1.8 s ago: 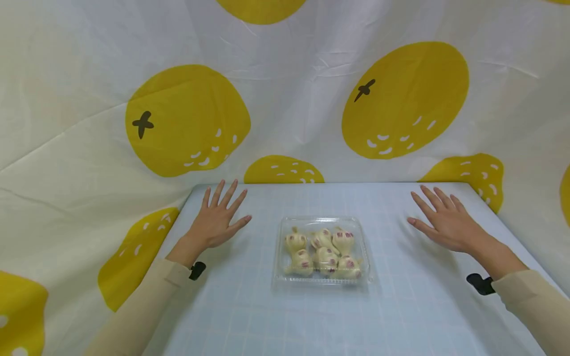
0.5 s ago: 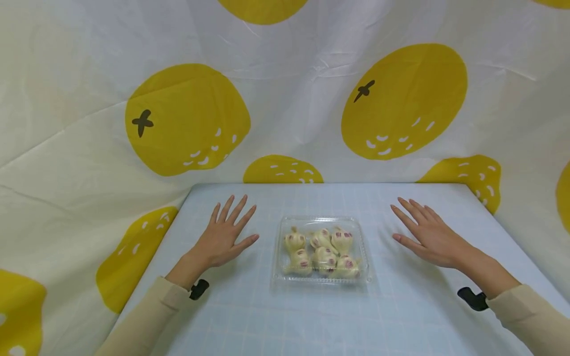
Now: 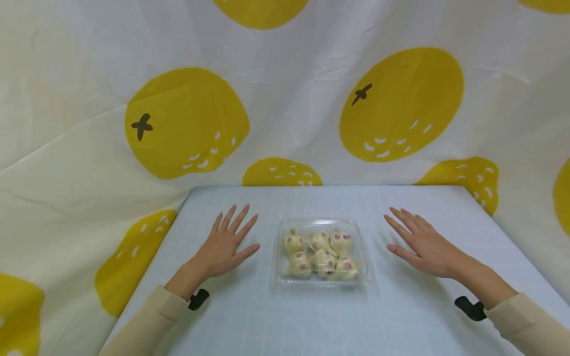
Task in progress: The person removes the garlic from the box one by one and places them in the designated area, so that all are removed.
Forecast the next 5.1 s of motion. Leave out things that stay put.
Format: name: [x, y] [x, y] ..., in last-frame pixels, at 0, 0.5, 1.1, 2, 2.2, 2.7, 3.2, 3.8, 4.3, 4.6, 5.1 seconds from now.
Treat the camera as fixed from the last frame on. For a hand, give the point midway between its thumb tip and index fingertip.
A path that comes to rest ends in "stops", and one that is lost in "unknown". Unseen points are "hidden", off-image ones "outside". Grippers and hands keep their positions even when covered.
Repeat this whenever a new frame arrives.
right hand: [388, 233] [383, 238] [376, 246] [372, 275] [373, 278] [371, 281] [371, 289] stops

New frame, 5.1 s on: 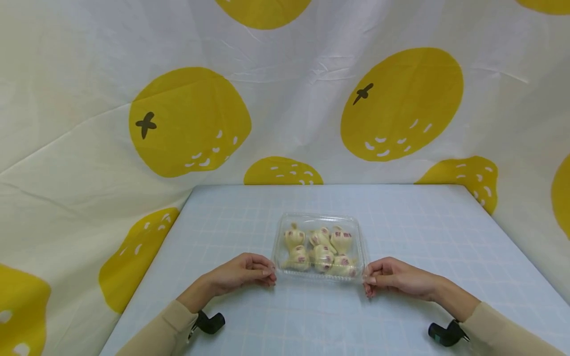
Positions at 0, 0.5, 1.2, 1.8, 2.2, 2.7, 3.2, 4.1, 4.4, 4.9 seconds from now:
clear plastic clamshell box: [321, 249] [321, 248] [321, 248] [321, 248] [321, 248] [318, 235] stops
left hand: [270, 277] [270, 276] [271, 275] [272, 277] [273, 280] [273, 281] [273, 278] [274, 249] [276, 241] [276, 233]
right hand: [369, 288] [369, 288] [369, 287] [368, 284] [369, 279] [368, 278] [367, 276] [366, 249] [362, 240] [351, 239]

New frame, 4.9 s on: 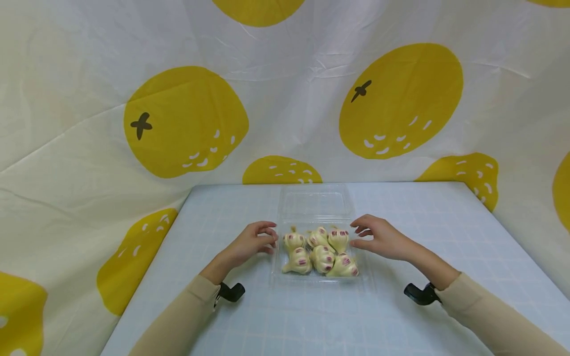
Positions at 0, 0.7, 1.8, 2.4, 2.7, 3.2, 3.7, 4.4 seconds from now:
purple-marked garlic bulb: [338, 238] [336, 239] [336, 236] [341, 221] [347, 214] [361, 203] [371, 197] [376, 199]
right hand: [351, 239] [335, 244] [334, 239] [340, 222] [348, 215] [362, 203] [373, 195] [377, 196]

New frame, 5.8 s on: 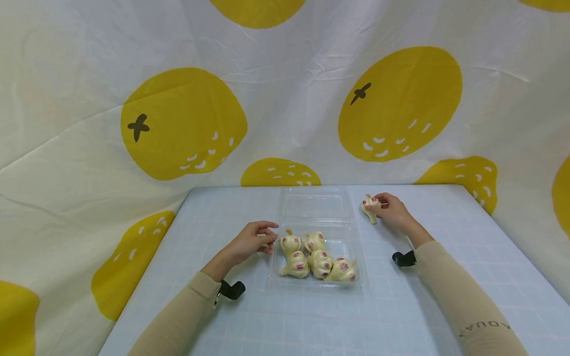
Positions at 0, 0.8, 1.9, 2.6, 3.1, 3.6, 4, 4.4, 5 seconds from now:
right hand: [371, 204] [374, 206] [383, 210] [362, 224] [340, 240] [326, 244] [321, 241] [317, 242] [315, 242]

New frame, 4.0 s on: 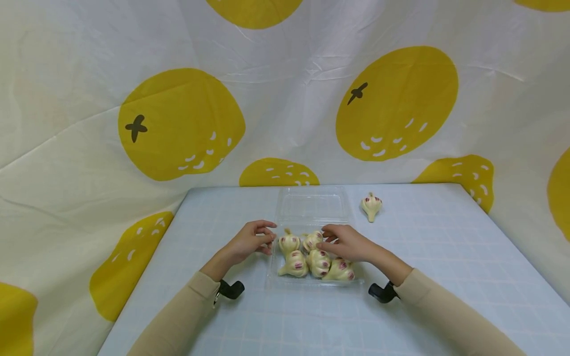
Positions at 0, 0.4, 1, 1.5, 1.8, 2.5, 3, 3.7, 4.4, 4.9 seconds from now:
purple-marked garlic bulb: [313, 241] [313, 242] [312, 243] [311, 244] [312, 243] [314, 234] [317, 230] [340, 216] [360, 213] [378, 208]
right hand: [319, 240] [315, 241] [313, 241] [313, 241] [313, 241] [317, 232] [321, 227] [344, 214] [366, 209] [384, 203]

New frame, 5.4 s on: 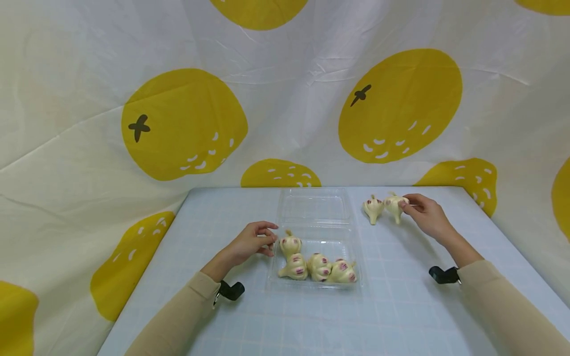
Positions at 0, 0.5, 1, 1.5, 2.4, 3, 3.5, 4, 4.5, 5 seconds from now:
right hand: [403, 200] [406, 199] [405, 201] [402, 206] [408, 202] [381, 207] [343, 243] [323, 263] [317, 267] [318, 262]

